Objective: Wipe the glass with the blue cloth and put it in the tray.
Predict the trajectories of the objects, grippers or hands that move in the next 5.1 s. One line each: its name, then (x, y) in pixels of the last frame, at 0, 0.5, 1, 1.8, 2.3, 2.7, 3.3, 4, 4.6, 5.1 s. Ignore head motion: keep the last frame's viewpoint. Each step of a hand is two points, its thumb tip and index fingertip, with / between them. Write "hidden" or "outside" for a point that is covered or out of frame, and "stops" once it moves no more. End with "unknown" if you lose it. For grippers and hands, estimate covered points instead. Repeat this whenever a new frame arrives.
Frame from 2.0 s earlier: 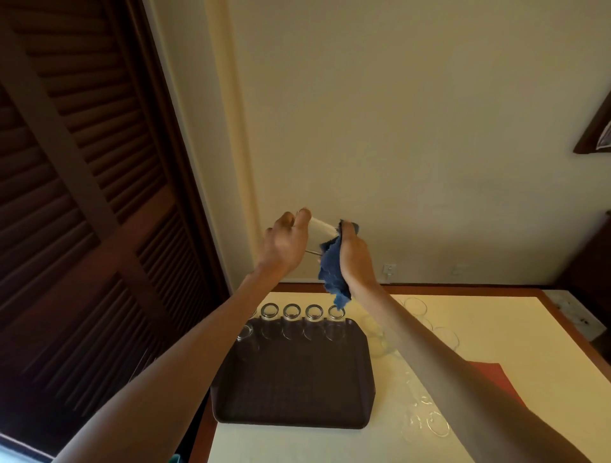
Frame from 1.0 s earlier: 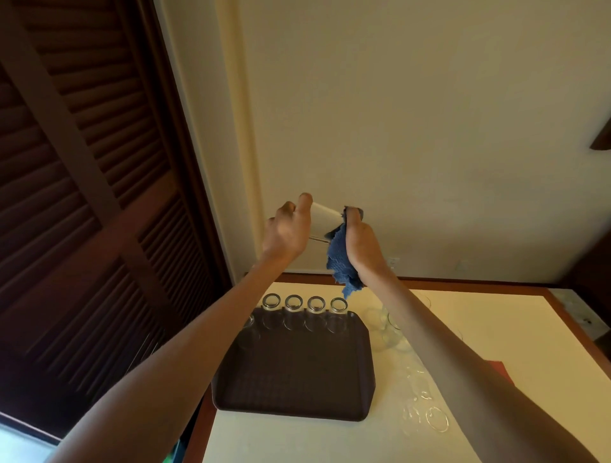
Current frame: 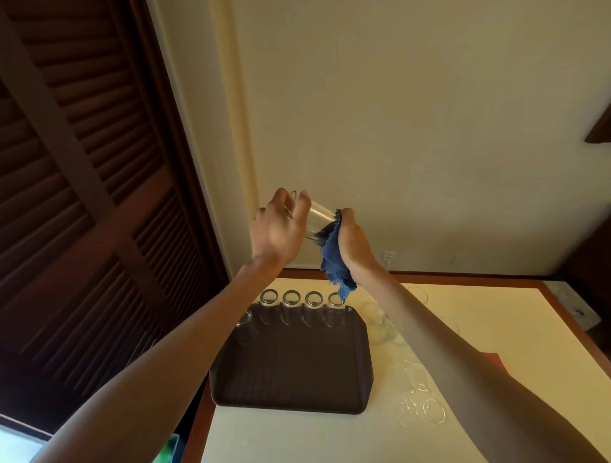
blue cloth: (334, 256) (335, 261) (327, 263) (345, 299) (347, 355) (342, 367) (328, 320) (303, 273) (302, 269) (304, 276)
clear drinking glass: (314, 219) (313, 226) (314, 234) (308, 263) (294, 336) (289, 356) (285, 362) stops
left hand: (302, 191)/(294, 212) (306, 199)/(294, 215) (299, 207)/(301, 235) (311, 245)/(292, 237) (307, 334)/(288, 323) (301, 363)/(284, 341) (313, 318)/(310, 320) (299, 262)/(298, 257) (289, 257)/(272, 240) (292, 282)/(289, 272)
right hand: (339, 215)/(322, 236) (334, 229)/(320, 245) (342, 221)/(326, 238) (343, 262)/(328, 285) (345, 319)/(338, 336) (335, 326)/(334, 345) (334, 302)/(323, 302) (314, 260)/(310, 257) (315, 268)/(320, 263) (313, 278)/(316, 270)

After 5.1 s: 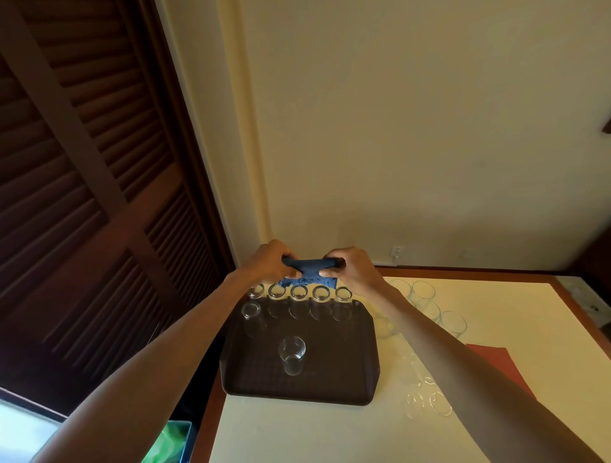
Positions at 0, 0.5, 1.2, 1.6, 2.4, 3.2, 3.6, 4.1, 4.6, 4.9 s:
blue cloth: (311, 270) (310, 271) (321, 277) (342, 330) (326, 330) (315, 272) (310, 260) (303, 248) (312, 245) (318, 245)
clear drinking glass: (292, 354) (292, 354) (292, 354) (291, 352) (296, 317) (300, 264) (297, 253) (296, 251) (299, 244) (309, 240)
left hand: (299, 276)/(297, 267) (299, 276)/(300, 273) (309, 299)/(304, 297) (300, 377)/(288, 332) (296, 340)/(302, 301) (287, 242)/(291, 260) (281, 229)/(285, 245) (289, 232)/(296, 249) (295, 211)/(303, 232) (295, 212)/(300, 230)
right hand: (320, 273)/(323, 265) (327, 260)/(330, 273) (329, 265)/(318, 264) (333, 308)/(328, 325) (302, 319)/(309, 333) (328, 259)/(325, 258) (290, 248)/(309, 259) (305, 238)/(315, 238) (319, 235)/(321, 232) (317, 235)/(321, 239)

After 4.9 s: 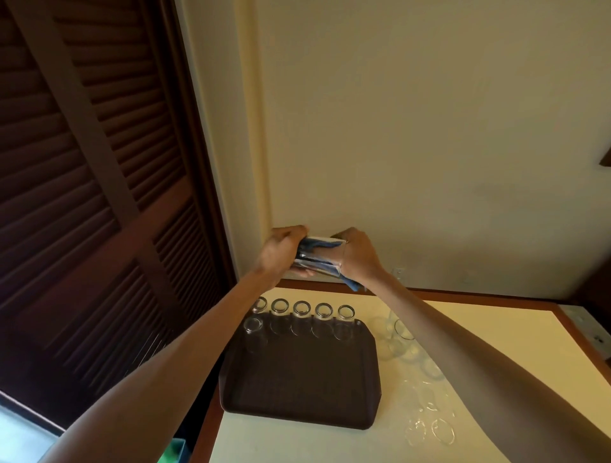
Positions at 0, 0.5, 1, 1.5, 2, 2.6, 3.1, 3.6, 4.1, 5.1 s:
left hand: (305, 228)/(309, 246) (307, 223)/(316, 240) (303, 219)/(314, 238) (300, 219)/(305, 234) (297, 213)/(299, 233) (302, 219)/(306, 237) (306, 220)/(313, 243) (301, 213)/(307, 236) (306, 212)/(308, 233) (312, 218)/(312, 241)
right hand: (325, 252)/(329, 255) (339, 236)/(332, 236) (330, 240)/(333, 248) (303, 242)/(309, 261) (315, 241)/(319, 255) (318, 240)/(332, 250) (327, 240)/(335, 246) (319, 244)/(326, 259) (306, 241)/(308, 265) (332, 241)/(346, 249)

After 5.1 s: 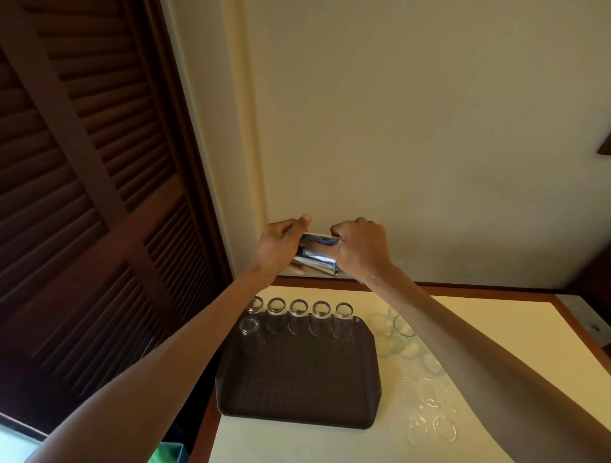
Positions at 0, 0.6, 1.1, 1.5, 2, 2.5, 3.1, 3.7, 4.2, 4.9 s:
blue cloth: (320, 255) (311, 255) (317, 259) (327, 271) (323, 266) (319, 308) (327, 345) (322, 352) (356, 352) (514, 344)
clear drinking glass: (316, 253) (307, 253) (309, 255) (316, 250) (313, 257) (288, 268) (272, 321) (275, 331) (275, 335) (276, 339)
left hand: (306, 216)/(307, 240) (297, 217)/(306, 241) (302, 215)/(311, 239) (309, 212)/(312, 231) (307, 229)/(308, 242) (287, 248)/(282, 258) (284, 319)/(270, 307) (283, 342)/(274, 316) (306, 323)/(302, 309) (470, 353)/(452, 321)
right hand: (328, 240)/(342, 248) (334, 232)/(333, 240) (333, 242)/(334, 248) (308, 251)/(318, 279) (322, 254)/(332, 261) (305, 290)/(296, 303) (321, 333)/(317, 331) (328, 325)/(314, 333) (363, 325)/(348, 332) (517, 324)/(502, 329)

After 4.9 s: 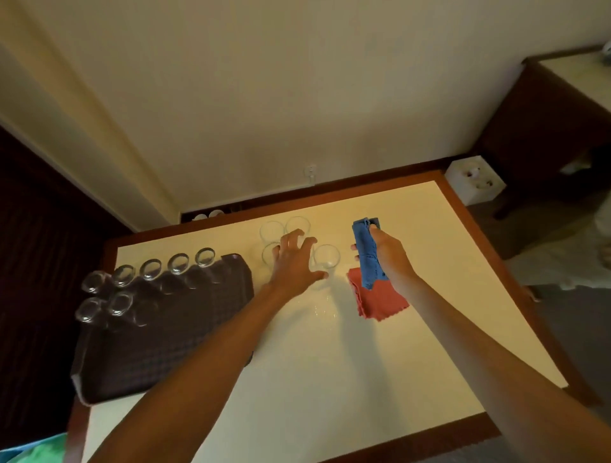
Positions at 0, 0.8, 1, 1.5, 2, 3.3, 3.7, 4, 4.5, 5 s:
blue cloth: (368, 251) (363, 249) (332, 239) (133, 234) outside (30, 259) outside (35, 272) (41, 219) (24, 167)
clear drinking glass: (325, 262) (324, 252) (290, 241) (127, 241) outside (27, 220) (42, 233) (21, 230) (45, 217) (53, 217)
left hand: (329, 271)/(314, 240) (340, 264)/(318, 240) (307, 244)/(281, 227) (85, 195)/(155, 212) outside outside/(26, 196) outside/(43, 209) outside/(26, 206) outside/(55, 197) outside/(54, 181)
right hand: (370, 230)/(358, 238) (379, 227)/(376, 247) (346, 212)/(341, 228) (127, 203)/(135, 242) outside (16, 204)/(24, 243) outside/(17, 204) (12, 214)/(25, 258) (15, 164)/(30, 201) outside/(37, 178)

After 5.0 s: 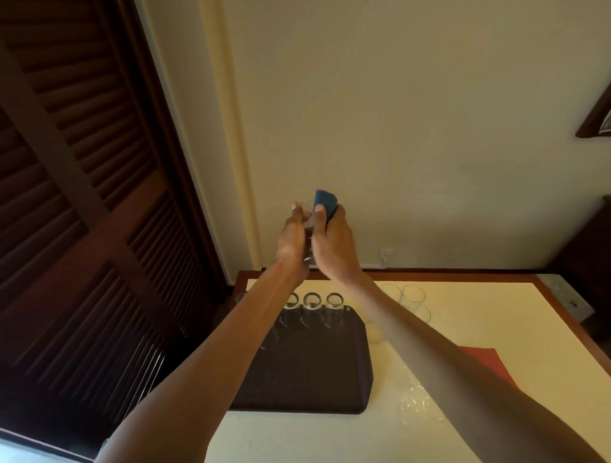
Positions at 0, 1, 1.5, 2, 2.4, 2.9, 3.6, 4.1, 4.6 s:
blue cloth: (326, 205) (312, 260) (312, 239) (324, 197) (314, 256) (326, 242) (323, 255) (328, 230) (332, 198)
clear drinking glass: (308, 238) (308, 221) (306, 220) (308, 233) (305, 220) (317, 222) (316, 225) (319, 227) (314, 232)
left hand: (294, 203)/(318, 217) (302, 187)/(306, 207) (302, 183)/(305, 206) (293, 203)/(313, 212) (295, 183)/(301, 203) (313, 192)/(323, 213) (305, 189)/(304, 209) (301, 193)/(327, 211) (299, 197)/(327, 213)
right hand: (318, 205)/(319, 213) (323, 221)/(304, 240) (323, 198)/(299, 224) (315, 197)/(318, 205) (318, 216)/(306, 240) (335, 200)/(313, 229) (336, 212)/(310, 240) (341, 192)/(318, 219) (326, 195)/(322, 208)

